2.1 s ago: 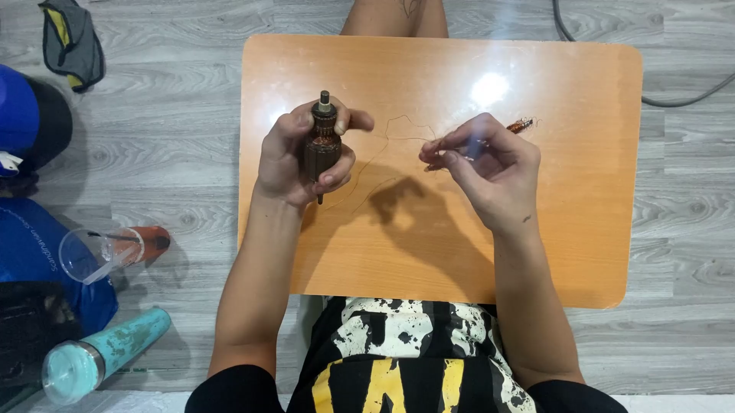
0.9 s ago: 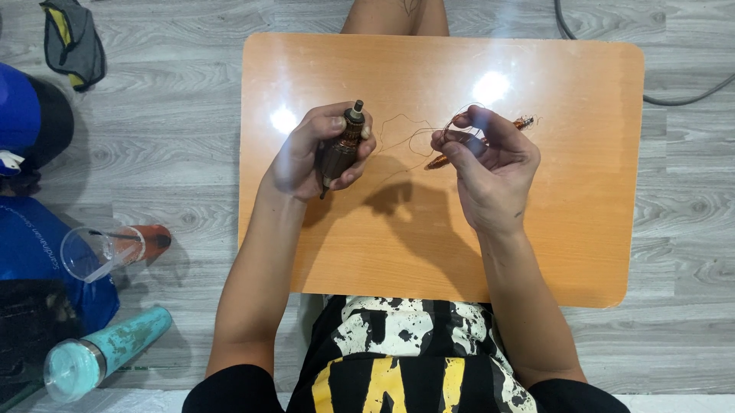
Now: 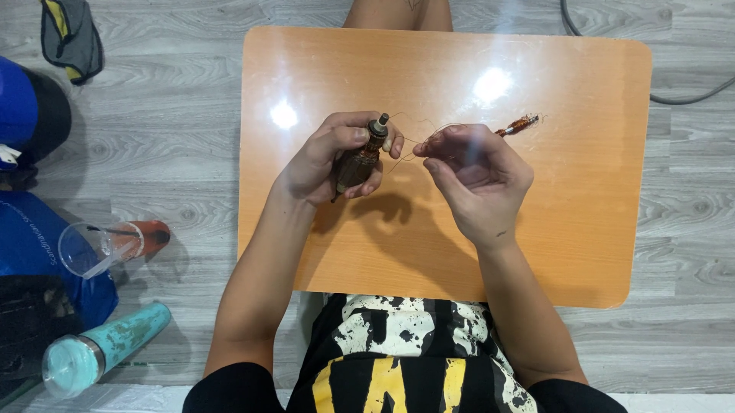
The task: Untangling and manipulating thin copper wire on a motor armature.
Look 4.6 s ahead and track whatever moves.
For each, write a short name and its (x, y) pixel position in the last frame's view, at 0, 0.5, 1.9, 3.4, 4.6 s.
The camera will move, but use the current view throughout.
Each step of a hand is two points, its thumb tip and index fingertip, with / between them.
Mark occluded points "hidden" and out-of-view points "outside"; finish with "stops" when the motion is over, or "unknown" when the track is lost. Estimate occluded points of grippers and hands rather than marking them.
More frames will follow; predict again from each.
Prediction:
motor armature with copper windings: (359, 161) (351, 155) (350, 155) (360, 145) (363, 158)
loops of thin copper wire: (434, 138) (428, 135) (426, 126) (466, 111) (514, 99)
left hand: (363, 132)/(385, 145) (351, 124)/(374, 138) (350, 125)/(375, 138) (366, 110)/(384, 121) (378, 147)/(386, 151)
right hand: (422, 159)/(446, 128) (424, 154)/(454, 113) (408, 135)/(423, 124) (447, 111)/(489, 85) (484, 101)/(547, 82)

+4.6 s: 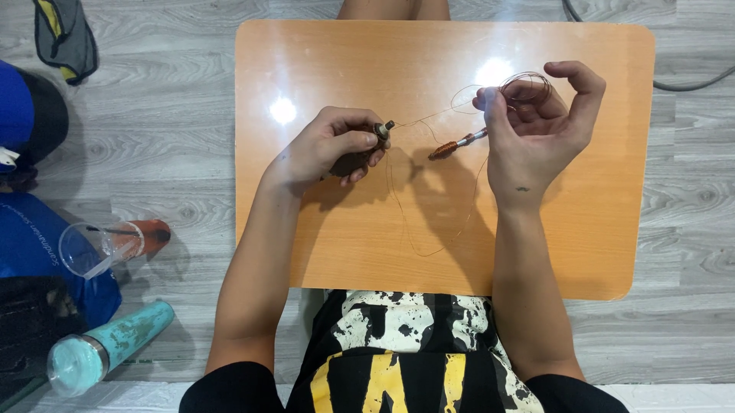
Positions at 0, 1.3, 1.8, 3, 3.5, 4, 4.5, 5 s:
motor armature with copper windings: (359, 153) (349, 140) (363, 155) (352, 141) stops
loops of thin copper wire: (517, 89) (486, 95) (454, 99) (446, 95) (436, 101) (435, 104) (424, 112) (426, 115)
left hand: (374, 141)/(384, 145) (357, 104)/(375, 113) (379, 126)/(391, 139) (364, 109)/(384, 113) (360, 101)/(378, 116) (368, 102)/(384, 120) (363, 100)/(384, 113) (362, 102)/(380, 113)
right hand: (485, 92)/(552, 71) (475, 110)/(509, 68) (442, 122)/(472, 83) (446, 115)/(471, 79) (440, 119)/(443, 108) (429, 121)/(430, 115) (439, 132)/(437, 121) (433, 124)/(436, 131)

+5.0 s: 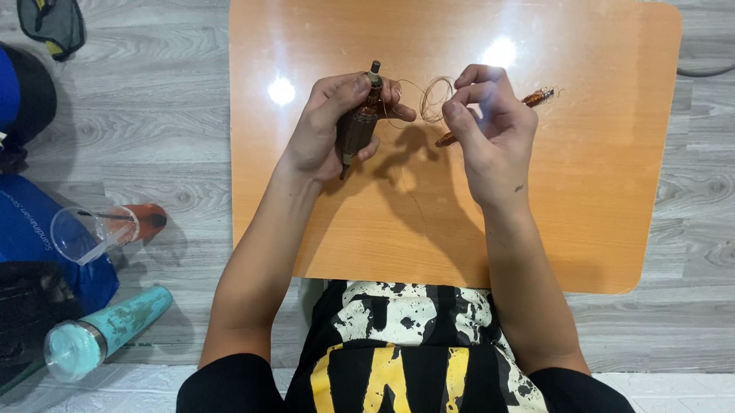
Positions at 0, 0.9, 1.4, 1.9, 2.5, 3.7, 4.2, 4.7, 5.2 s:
motor armature with copper windings: (358, 126) (363, 128) (362, 125) (358, 124) (362, 121) (351, 110) (353, 112) (358, 117) (366, 127)
loops of thin copper wire: (436, 99) (440, 89) (435, 83) (428, 90) (421, 106) (409, 90) (407, 95) (410, 108) (430, 111)
left hand: (366, 84)/(386, 96) (377, 89)/(393, 101) (374, 85)/(391, 94) (367, 81)/(386, 91) (366, 78)/(385, 95) (348, 60)/(373, 75) (352, 65)/(374, 74) (361, 70)/(381, 82) (376, 83)/(394, 99)
right hand: (444, 108)/(447, 116) (486, 96)/(486, 101) (495, 85)/(491, 80) (489, 95)/(488, 98) (440, 110)/(470, 112) (431, 112)/(430, 102) (442, 108)/(441, 100) (424, 126)/(425, 77) (426, 112)/(436, 73)

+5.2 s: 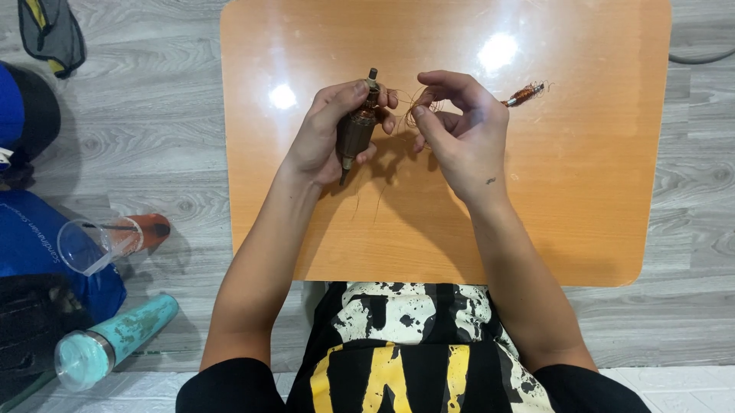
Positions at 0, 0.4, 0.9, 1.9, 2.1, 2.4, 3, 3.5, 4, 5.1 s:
motor armature with copper windings: (356, 131) (358, 134) (355, 131) (353, 133) (354, 136) (357, 142) (361, 151) (359, 139) (353, 127) (355, 129)
left hand: (364, 88)/(383, 102) (369, 94)/(382, 110) (361, 92)/(377, 105) (361, 95)/(375, 108) (364, 96)/(377, 115) (371, 110)/(384, 125) (378, 123)/(393, 137) (366, 97)/(386, 116) (345, 84)/(368, 101) (357, 88)/(374, 105)
right hand: (416, 114)/(423, 75) (416, 111)/(422, 80) (426, 110)/(437, 68) (417, 120)/(427, 76) (418, 116)/(427, 81) (425, 116)/(429, 85) (421, 118)/(423, 91) (407, 130)/(409, 88) (414, 135)/(417, 72) (429, 112)/(435, 102)

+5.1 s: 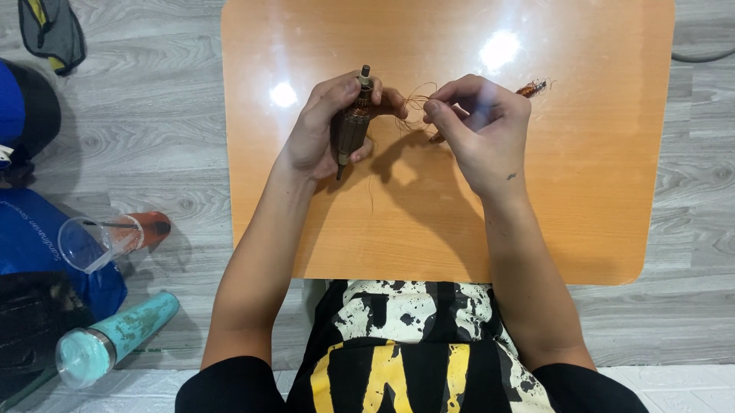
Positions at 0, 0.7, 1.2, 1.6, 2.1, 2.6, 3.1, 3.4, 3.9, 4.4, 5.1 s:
loops of thin copper wire: (417, 107) (404, 108) (404, 115) (396, 119) (392, 131) stops
right hand: (428, 108)/(434, 98) (418, 115)/(425, 109) (417, 122)/(423, 111) (409, 135)/(417, 129) (397, 150)/(405, 138) (406, 133)/(422, 118) (403, 136)/(404, 117) (407, 138)/(404, 121) (408, 134)/(405, 125) (413, 136)/(414, 119) (417, 124)/(419, 112)

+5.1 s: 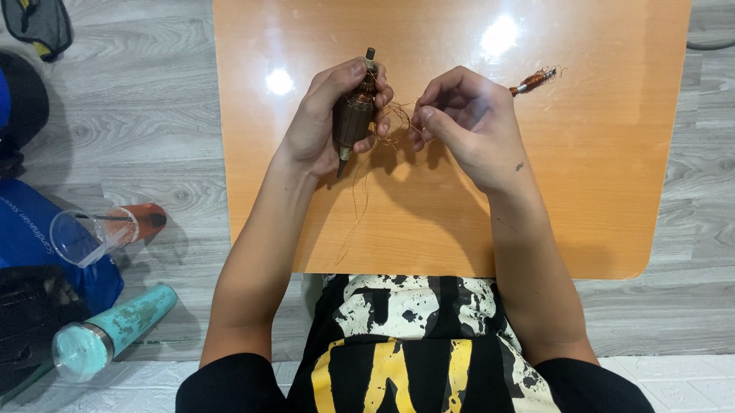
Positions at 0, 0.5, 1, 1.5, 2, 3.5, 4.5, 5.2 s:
loops of thin copper wire: (397, 120) (397, 120) (394, 117) (396, 113) (403, 117) (398, 115) (420, 101) (420, 96)
left hand: (359, 68)/(383, 82) (358, 66)/(382, 80) (353, 60)/(375, 76) (354, 61)/(377, 74) (366, 68)/(389, 79) (363, 62)/(387, 73) (357, 57)/(372, 76) (342, 55)/(367, 68)
right hand: (422, 115)/(424, 103) (421, 117)/(425, 102) (414, 121)/(414, 104) (424, 109)/(419, 89) (395, 119)/(405, 94) (406, 113)/(406, 85) (425, 91)/(429, 74) (430, 87)/(430, 75)

